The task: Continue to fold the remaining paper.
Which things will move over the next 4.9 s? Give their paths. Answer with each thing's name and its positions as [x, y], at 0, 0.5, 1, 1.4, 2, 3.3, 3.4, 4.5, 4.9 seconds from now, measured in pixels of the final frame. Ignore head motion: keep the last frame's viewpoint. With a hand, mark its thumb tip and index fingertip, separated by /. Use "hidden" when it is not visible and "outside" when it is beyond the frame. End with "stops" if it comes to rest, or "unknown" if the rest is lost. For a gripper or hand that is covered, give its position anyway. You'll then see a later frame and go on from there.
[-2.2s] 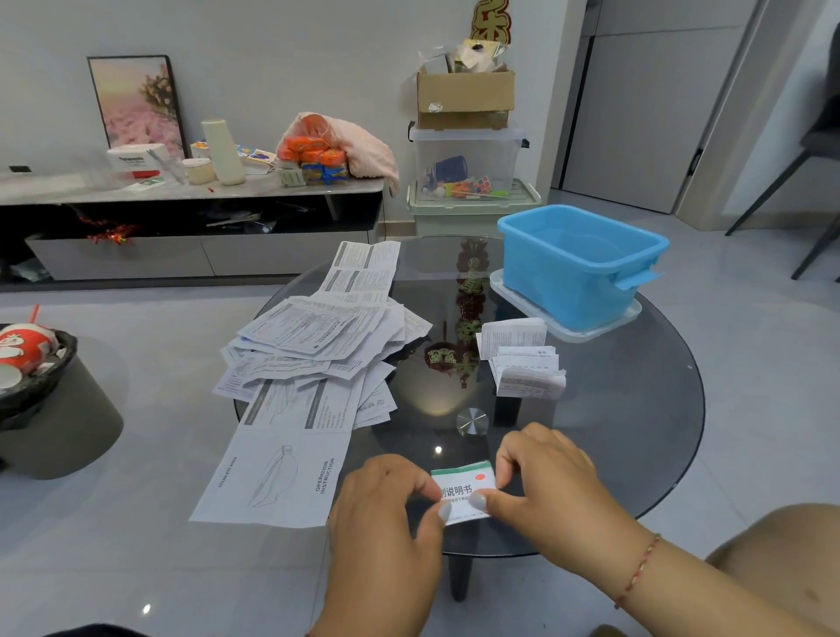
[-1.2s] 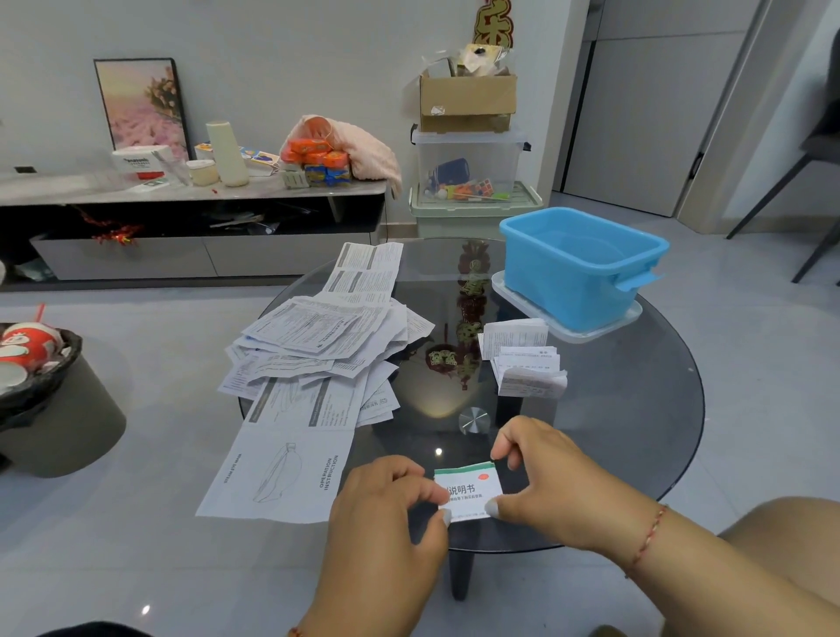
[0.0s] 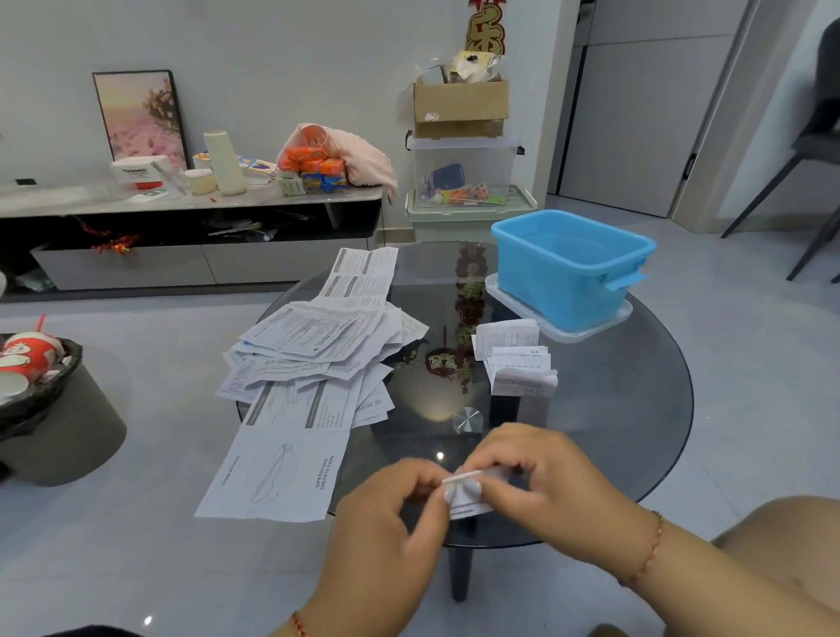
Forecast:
white leaflet with green stripe: [467, 495] [483, 472] [523, 433] [511, 410] [499, 363] [513, 365] stops
small white paper slip: [308, 331] [308, 331] [308, 331] [308, 331] [310, 320] [495, 453] [489, 459] [479, 466] [488, 473]
left hand: [450, 481]/[459, 475] [457, 432]/[460, 454] [446, 435]/[449, 424] [351, 373]/[353, 366] [344, 370]/[328, 337] [455, 497]/[479, 473] [475, 518]/[486, 497] [475, 518]/[481, 499] [496, 569]/[479, 489]
right hand: [464, 478]/[450, 481] [477, 442]/[490, 458] [549, 393]/[566, 392] [523, 458]/[526, 435] [504, 363]/[516, 364] [512, 496]/[497, 440] [512, 501]/[509, 481] [496, 484]/[468, 446] [491, 521]/[471, 444]

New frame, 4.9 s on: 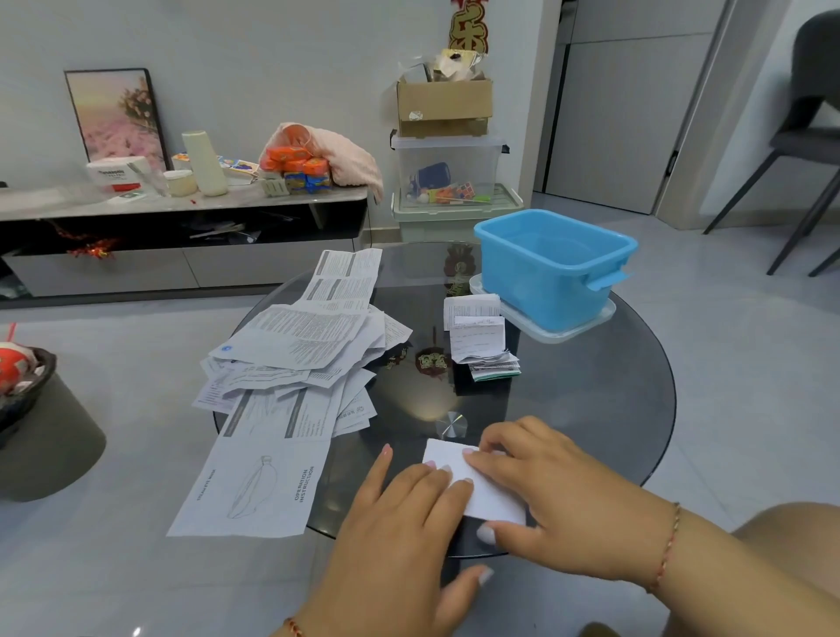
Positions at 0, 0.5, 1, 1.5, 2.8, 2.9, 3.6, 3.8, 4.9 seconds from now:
small white paper slip: [470, 481] [453, 485] [447, 483] [448, 487] [455, 502] [459, 498] [484, 342] [482, 359] [484, 361]
printed leaflet with blue logo: [287, 338] [287, 338] [287, 338] [287, 338] [287, 338] [287, 338] [287, 338] [287, 338] [348, 325]
left hand: [480, 579]/[463, 496] [446, 528]/[452, 514] [435, 508]/[410, 537] [427, 513]/[415, 498] [424, 482]/[423, 502] [427, 471]/[428, 509] [427, 429]/[435, 420] [416, 436]/[423, 422] [305, 329]/[315, 330]
right hand: [472, 531]/[453, 450] [495, 553]/[469, 510] [457, 479]/[484, 476] [455, 483]/[460, 436] [470, 464]/[481, 481] [474, 460]/[483, 476] [505, 325]/[501, 322] [501, 322]/[512, 313] [509, 374]/[511, 348]

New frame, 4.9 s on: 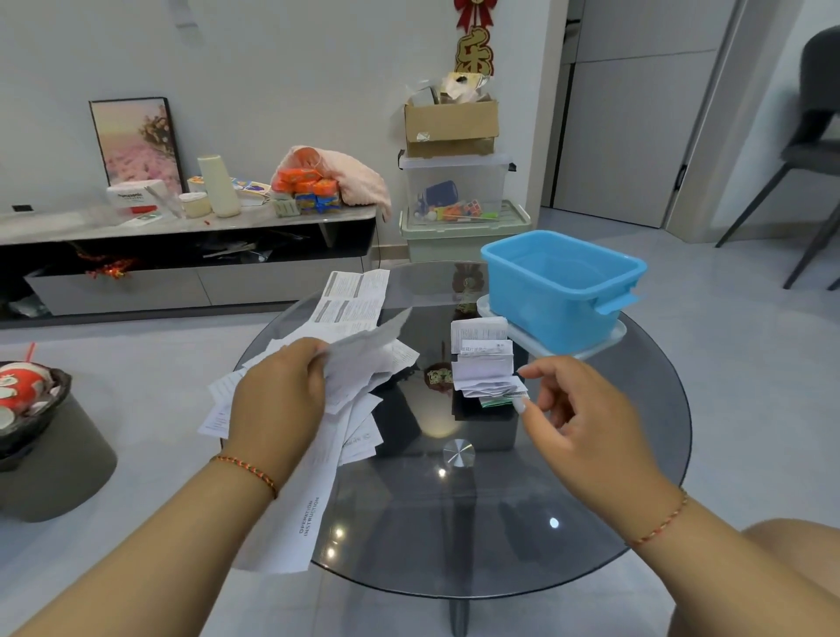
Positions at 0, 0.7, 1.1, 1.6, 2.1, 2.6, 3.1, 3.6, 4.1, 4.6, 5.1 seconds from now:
printed leaflet with blue logo: [354, 352] [467, 498] [469, 484] [467, 489] [496, 552] [477, 541] [470, 510] [463, 504] [460, 505] [465, 504] [475, 550]
left hand: [312, 357]/[321, 357] [457, 587]/[440, 506] [425, 521]/[408, 496] [418, 531]/[409, 488] [486, 608]/[485, 582] [436, 575]/[442, 561] [445, 554]/[420, 577] [444, 540]/[418, 569] [450, 535]/[443, 549] [443, 538]/[443, 551] [431, 542]/[452, 520]
right hand: [517, 403]/[518, 378] [523, 524]/[516, 520] [509, 502]/[534, 510] [503, 499]/[553, 513] [504, 502]/[546, 507] [508, 629]/[472, 540] [490, 531]/[510, 534] [480, 508]/[516, 512] [450, 526]/[481, 468] [523, 508]/[517, 476] [464, 581]/[442, 514]

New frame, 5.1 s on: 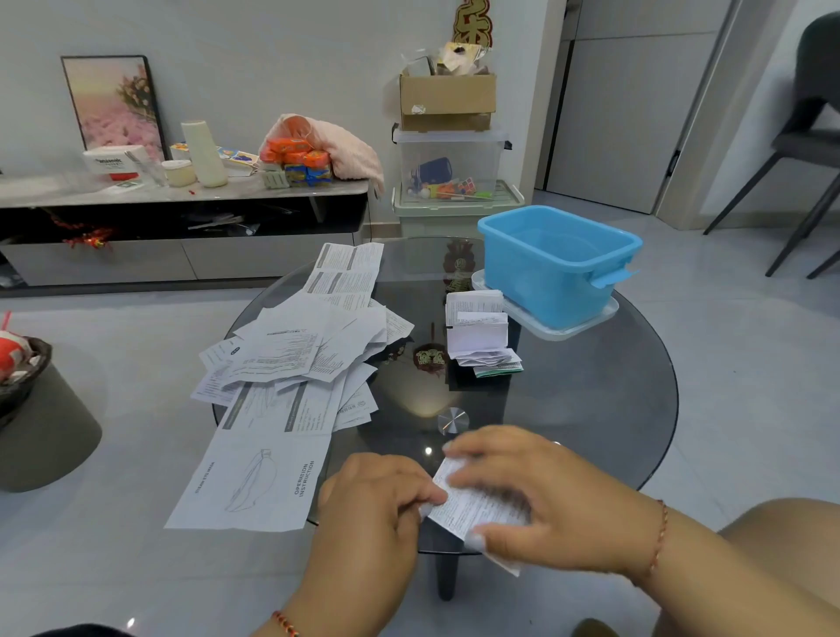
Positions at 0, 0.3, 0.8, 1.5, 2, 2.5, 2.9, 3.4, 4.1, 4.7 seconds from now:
printed leaflet with blue logo: [470, 510] [474, 516] [462, 495] [455, 485] [460, 494] [463, 504] [467, 459] [546, 382] [549, 390] [549, 390]
leaflet with red logo and barcode: [276, 345] [276, 345] [276, 345] [276, 345] [276, 345] [276, 345] [276, 345] [276, 345] [285, 337] [431, 389]
left hand: [426, 503]/[448, 482] [452, 576]/[470, 531] [442, 533]/[440, 527] [447, 531]/[423, 545] [437, 523]/[452, 505] [439, 496]/[445, 499] [428, 432]/[434, 457] [398, 413]/[403, 429] [321, 357]/[286, 342] [415, 468]/[414, 469]
right hand: [460, 536]/[438, 476] [448, 574]/[453, 498] [473, 519]/[473, 524] [459, 491]/[495, 496] [470, 497]/[485, 455] [460, 495]/[455, 503] [489, 435]/[479, 421] [558, 368]/[563, 370] [551, 357]/[563, 339] [463, 464]/[461, 383]

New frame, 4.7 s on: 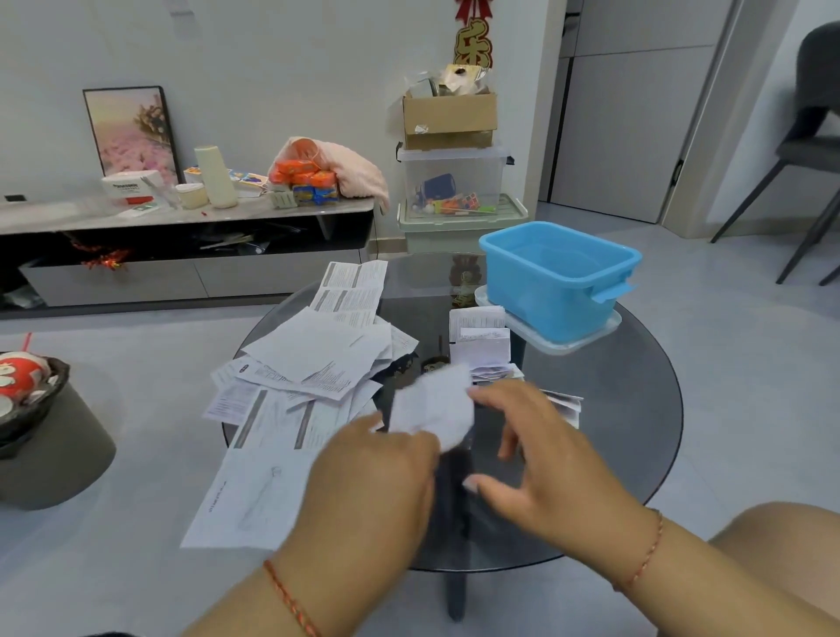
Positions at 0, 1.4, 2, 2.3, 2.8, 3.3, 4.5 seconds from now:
leaflet with red logo and barcode: [432, 407] [458, 479] [469, 499] [470, 515] [457, 498] [453, 499] [467, 510]
left hand: [418, 486]/[416, 486] [426, 507]/[420, 447] [490, 589]/[479, 529] [479, 561]/[459, 538] [439, 527]/[423, 552] [434, 529]/[418, 519] [433, 577]/[423, 564]
right hand: [465, 481]/[462, 401] [491, 474]/[487, 441] [478, 501]/[459, 448] [489, 573]/[465, 500] [474, 497]/[510, 514] [474, 493]/[507, 486] [545, 511]/[517, 513]

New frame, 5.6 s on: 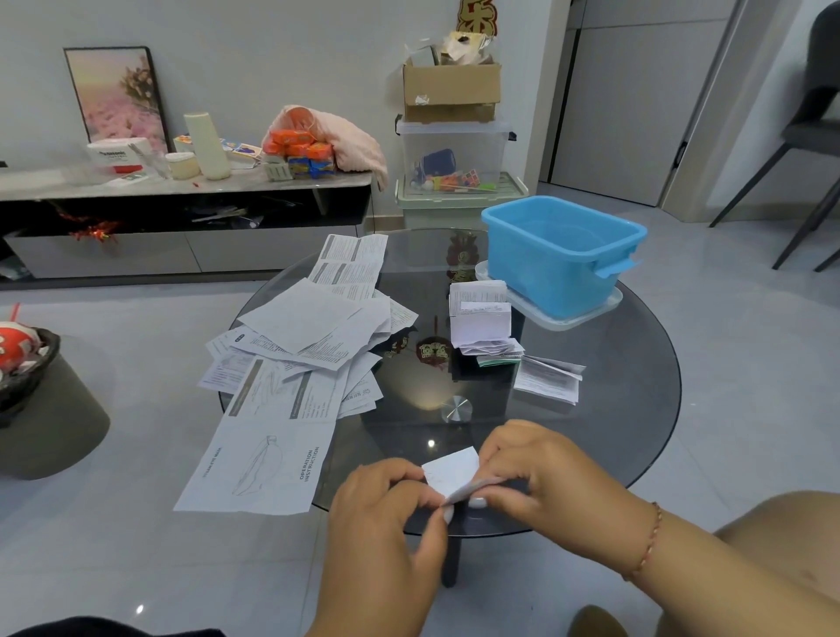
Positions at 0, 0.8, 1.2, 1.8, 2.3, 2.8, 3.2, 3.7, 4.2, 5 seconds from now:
leaflet with red logo and barcode: [457, 477] [455, 473] [458, 474] [459, 469] [496, 413] [500, 393] [507, 373] stops
blank white paper sheet: [301, 315] [301, 315] [301, 315] [301, 315] [301, 315] [301, 315] [300, 306] [300, 311] [324, 282] [479, 462]
left hand: [448, 510]/[440, 505] [442, 498]/[434, 500] [455, 494]/[450, 511] [455, 499]/[453, 492] [479, 440]/[480, 436] [400, 375]/[401, 370] [355, 352]/[322, 331] [320, 340]/[299, 345] [287, 306]/[299, 313] [432, 508]/[457, 499]
right hand: [465, 496]/[464, 500] [461, 473]/[488, 458] [440, 490]/[466, 449] [494, 465]/[496, 453] [519, 434]/[505, 426] [519, 427]/[530, 422] [513, 404]/[528, 404] [504, 397]/[505, 396] [496, 396]/[500, 402] [539, 507]/[485, 445]

